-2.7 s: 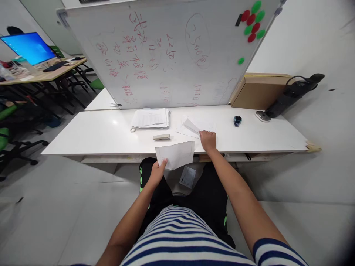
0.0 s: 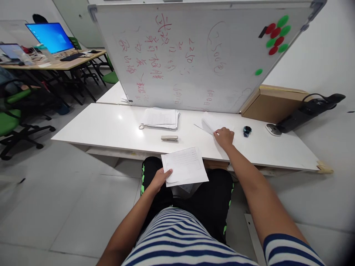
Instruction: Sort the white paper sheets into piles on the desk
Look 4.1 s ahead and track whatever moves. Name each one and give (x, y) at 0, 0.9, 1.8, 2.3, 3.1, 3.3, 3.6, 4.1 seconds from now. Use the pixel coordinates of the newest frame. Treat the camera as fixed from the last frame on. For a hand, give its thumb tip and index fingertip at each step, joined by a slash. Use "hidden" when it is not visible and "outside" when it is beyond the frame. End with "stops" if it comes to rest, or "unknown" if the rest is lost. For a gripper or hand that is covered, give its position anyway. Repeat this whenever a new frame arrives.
bunch of white paper sheets: (185, 166) (191, 164) (206, 149) (191, 140) (188, 142) (191, 144) (190, 141) (193, 150)
left hand: (173, 169)/(173, 168) (172, 157)/(181, 159) (185, 145)/(186, 143) (179, 141)/(177, 137) (181, 141)/(180, 138) (180, 139)/(180, 138) (181, 141)/(181, 138) (181, 143)/(181, 144)
right hand: (217, 132)/(216, 133) (199, 179)/(195, 178) (226, 150)/(239, 131) unknown

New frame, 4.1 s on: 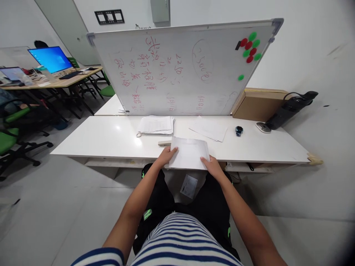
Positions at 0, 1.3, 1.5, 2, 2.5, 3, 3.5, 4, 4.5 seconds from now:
bunch of white paper sheets: (189, 153) (184, 158) (184, 159) (185, 160) (185, 159) (185, 159) (185, 159) (209, 153) (220, 151)
left hand: (177, 146)/(177, 148) (173, 138)/(175, 140) (173, 138)/(174, 142) (174, 139)/(174, 142) (174, 139)/(176, 140) (174, 140)/(176, 140) (173, 138)/(176, 139) stops
right hand: (201, 157)/(200, 157) (194, 165)/(194, 164) (195, 165)/(193, 165) (195, 165)/(194, 165) (195, 165)/(194, 164) (195, 165)/(194, 164) (195, 165)/(194, 165) (219, 161)/(219, 165) (231, 163)/(229, 163)

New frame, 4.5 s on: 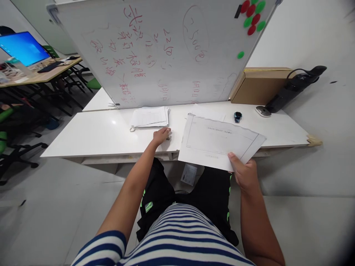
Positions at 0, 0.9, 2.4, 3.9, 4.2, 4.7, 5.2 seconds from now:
bunch of white paper sheets: (217, 143) (213, 144) (174, 128) (151, 117) stops
left hand: (168, 130)/(171, 131) (162, 140)/(159, 134) (160, 140)/(159, 137) (161, 139)/(160, 132) (161, 138)/(160, 135) stops
right hand: (229, 154)/(227, 153) (224, 155)/(224, 155) (185, 132)/(187, 132) (195, 124)/(198, 119) (195, 124)/(195, 124) (196, 123)/(198, 126) (198, 124)/(196, 125)

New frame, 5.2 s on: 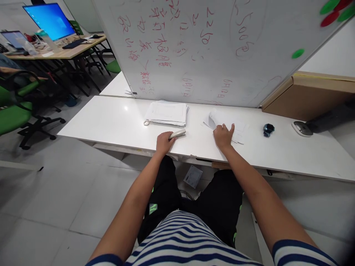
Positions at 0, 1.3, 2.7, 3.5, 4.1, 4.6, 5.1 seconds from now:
bunch of white paper sheets: (223, 126) (225, 128) (216, 157) (214, 158) (211, 154) (215, 151) (210, 156)
left hand: (175, 138)/(174, 133) (175, 138)/(174, 133) (201, 146)/(201, 144) (199, 147)/(199, 137) (196, 139)/(194, 143) (194, 135)/(188, 145) (195, 137)/(195, 146)
right hand: (219, 129)/(216, 130) (211, 129)/(216, 124) (216, 159)/(210, 155) (237, 140)/(236, 135) (229, 155)/(223, 149) (220, 171)/(212, 169) (213, 159)/(211, 159)

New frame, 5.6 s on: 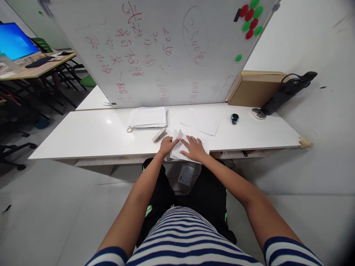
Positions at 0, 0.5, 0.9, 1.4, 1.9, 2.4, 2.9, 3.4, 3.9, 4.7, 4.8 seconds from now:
bunch of white paper sheets: (187, 148) (189, 143) (186, 136) (182, 137) (182, 137) (183, 138) (187, 140) (189, 143) stops
left hand: (179, 139)/(176, 145) (173, 138)/(175, 137) (168, 137)/(171, 133) (175, 138)/(174, 133) (172, 136)/(173, 134) (171, 137)/(173, 134) (175, 140)/(175, 139) (175, 142)/(172, 136) stops
right hand: (181, 152)/(181, 139) (198, 142)/(211, 133) (201, 136)/(202, 133) (193, 139)/(191, 136) (192, 140)/(191, 139) (193, 140)/(191, 138) (197, 141)/(197, 138) (205, 132)/(205, 126) (207, 131)/(205, 131) (207, 128)/(207, 123) (207, 128)/(209, 123)

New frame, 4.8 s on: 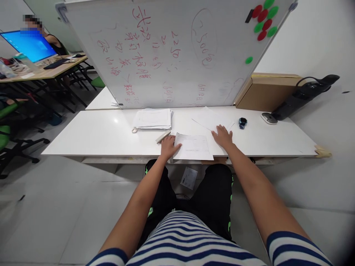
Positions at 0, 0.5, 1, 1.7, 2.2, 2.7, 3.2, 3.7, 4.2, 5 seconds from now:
bunch of white paper sheets: (193, 147) (193, 147) (193, 146) (191, 147) (190, 147) (191, 149) (185, 135) (187, 140) (193, 142) (187, 153)
left hand: (180, 144)/(177, 139) (180, 144)/(177, 139) (180, 144)/(177, 138) (175, 139)/(177, 141) (178, 140)/(178, 143) (175, 143)/(176, 146) (171, 136)/(169, 127) (177, 137)/(179, 134) (180, 141)/(183, 140) (168, 131)/(170, 134)
right hand: (213, 131)/(216, 126) (215, 131)/(213, 132) (219, 130)/(217, 132) (203, 161)/(200, 159) (201, 162)/(196, 161) (205, 151)/(211, 140) (199, 137)/(199, 134) (197, 141)/(194, 140) (202, 149)/(201, 147) (198, 159)/(198, 160)

